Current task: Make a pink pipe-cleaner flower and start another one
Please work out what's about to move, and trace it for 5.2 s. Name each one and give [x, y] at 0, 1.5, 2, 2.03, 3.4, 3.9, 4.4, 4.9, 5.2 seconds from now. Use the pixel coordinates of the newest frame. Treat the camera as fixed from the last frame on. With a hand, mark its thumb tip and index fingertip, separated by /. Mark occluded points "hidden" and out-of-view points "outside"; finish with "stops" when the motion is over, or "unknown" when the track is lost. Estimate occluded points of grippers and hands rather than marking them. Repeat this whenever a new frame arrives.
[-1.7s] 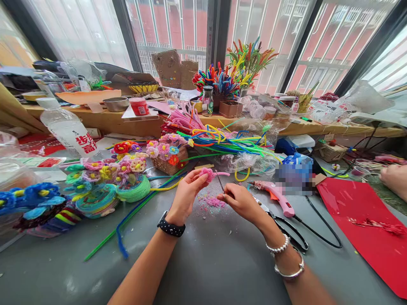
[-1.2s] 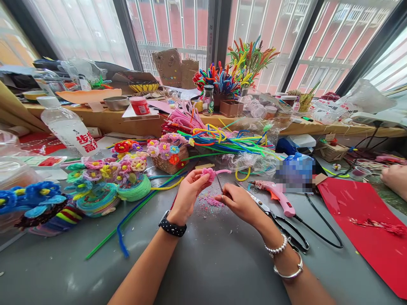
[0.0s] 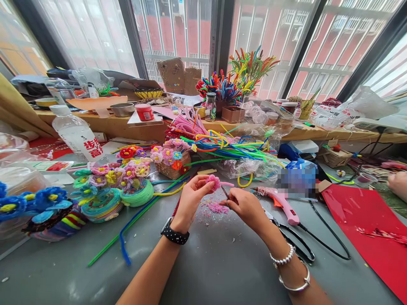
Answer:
left hand: [214, 183]/[213, 179] [215, 182]/[209, 173] [214, 182]/[209, 175] [214, 182]/[209, 175] [212, 181]/[210, 171] [215, 182]/[212, 175] [215, 182]/[212, 174] [211, 180]/[211, 170] [212, 181]/[212, 170]
right hand: [221, 201]/[232, 206] [219, 206]/[233, 209] [213, 203]/[225, 209] [212, 203]/[224, 209] [216, 206]/[230, 206] [214, 203]/[227, 208] [216, 201]/[229, 208] [217, 207]/[231, 209] [217, 204]/[231, 209]

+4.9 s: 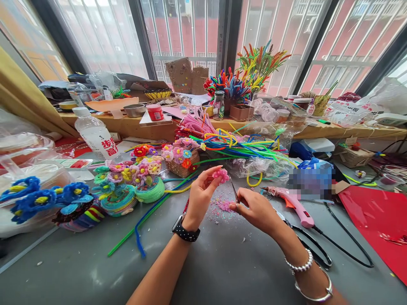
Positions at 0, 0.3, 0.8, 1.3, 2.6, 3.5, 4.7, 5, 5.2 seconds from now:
pink pipe-cleaner flower: [221, 175] [222, 176] [223, 178] [223, 178] [223, 177] [221, 176] [222, 178] [224, 179] [229, 184]
small metal scissors: [235, 194] [234, 193] [234, 193] [234, 192] [233, 193] [234, 193] [239, 193] [246, 183] [248, 183]
left hand: [222, 178]/[221, 168] [222, 179]/[222, 168] [224, 180]/[219, 173] [224, 180]/[219, 173] [223, 179]/[222, 172] [220, 177]/[216, 169] [223, 179]/[217, 168] [223, 180]/[218, 168] [229, 184]/[223, 170]
right hand: [227, 205]/[241, 207] [227, 202]/[241, 208] [226, 202]/[237, 206] [227, 199]/[239, 205] [224, 198]/[237, 206] [225, 203]/[240, 208] [232, 199]/[248, 205] [238, 190]/[244, 198] [238, 189]/[237, 192]

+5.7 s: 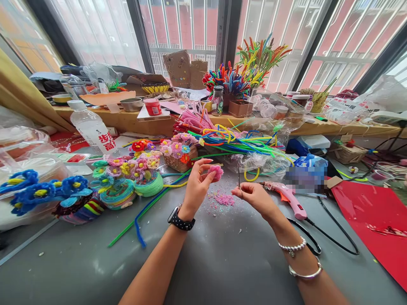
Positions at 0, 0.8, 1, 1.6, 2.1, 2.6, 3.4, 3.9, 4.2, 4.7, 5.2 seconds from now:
small metal scissors: [240, 184] [237, 186] [232, 188] [230, 186] [232, 188] stops
left hand: [217, 172]/[212, 162] [216, 171]/[212, 167] [221, 174]/[220, 168] [223, 174]/[223, 170] [221, 175]/[214, 172] [222, 175]/[217, 173] [220, 173]/[216, 171] [224, 175]/[218, 172] stops
right hand: [231, 191]/[240, 200] [229, 188]/[237, 201] [223, 197]/[233, 204] [222, 192]/[235, 204] [223, 201]/[236, 205] [224, 198]/[238, 206] [226, 194]/[233, 207] [223, 197]/[233, 201] [221, 197]/[234, 203] [224, 194]/[238, 202] [226, 194]/[242, 203]

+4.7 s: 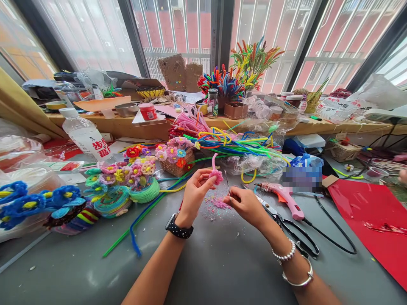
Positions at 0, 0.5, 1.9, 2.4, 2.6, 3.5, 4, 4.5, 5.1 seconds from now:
pink pipe-cleaner flower: [216, 175] [215, 175] [219, 181] [223, 185] [224, 186] [221, 183] [225, 185] [224, 182] [224, 186]
small metal scissors: [229, 191] [228, 190] [235, 201] stops
left hand: [217, 178]/[215, 174] [216, 178]/[216, 174] [221, 183]/[221, 178] [228, 190]/[226, 188] [228, 190]/[227, 188] [225, 183]/[224, 183] [230, 189]/[227, 188] [227, 187]/[222, 179] [227, 188]/[216, 184]
right hand: [220, 198]/[234, 206] [222, 198]/[239, 207] [231, 187]/[229, 187] [229, 189]/[227, 189] [229, 191]/[227, 191] [229, 188]/[226, 186] [232, 188]/[231, 192] [231, 187]/[228, 189] [231, 190]/[227, 191]

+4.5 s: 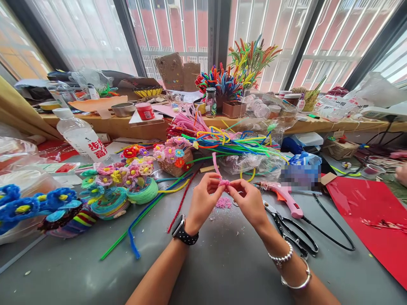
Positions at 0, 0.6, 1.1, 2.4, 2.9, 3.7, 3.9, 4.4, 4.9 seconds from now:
left hand: [226, 187]/[221, 179] [226, 188]/[215, 184] [224, 187]/[217, 179] [227, 189]/[227, 187] [227, 188]/[227, 186] [219, 181]/[221, 176] [217, 181]/[221, 176] [226, 190]/[224, 177] [223, 183]/[226, 181]
right hand: [230, 187]/[227, 189] [230, 190]/[226, 191] [230, 190]/[225, 182] [232, 190]/[227, 192] [233, 188]/[228, 184] [233, 186]/[229, 176] [230, 188]/[227, 189] [226, 190]/[224, 197] [223, 190]/[220, 196]

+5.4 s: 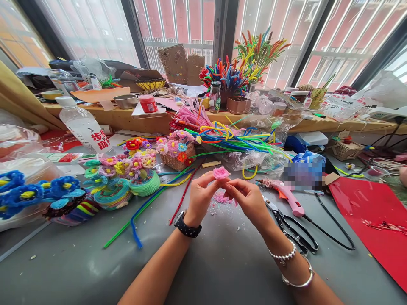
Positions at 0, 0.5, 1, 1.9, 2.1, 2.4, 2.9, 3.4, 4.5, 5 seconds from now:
pink pipe-cleaner flower: [221, 175] [221, 173] [210, 169] [199, 163] [196, 162] [201, 160] [201, 159] [201, 161] [207, 157] [211, 158]
small metal scissors: [227, 184] [227, 184] [227, 184] [227, 184] [227, 184] [227, 184] [227, 184] [227, 184] [238, 189] [236, 178]
left hand: [223, 180]/[228, 181] [227, 180]/[228, 174] [214, 171]/[217, 172] [220, 173]/[224, 173] [216, 171]/[218, 170] [219, 173]/[218, 173] [219, 173]/[216, 174] [211, 168]/[212, 170] [212, 169]/[213, 167] [216, 172]/[216, 166]
right hand: [226, 186]/[223, 192] [227, 185]/[223, 192] [225, 186]/[221, 192] [222, 191]/[219, 194] [220, 193]/[221, 195] [222, 195]/[221, 197] [219, 194]/[220, 201] [223, 194]/[222, 199] [242, 199]/[243, 201] [234, 184]/[234, 184]

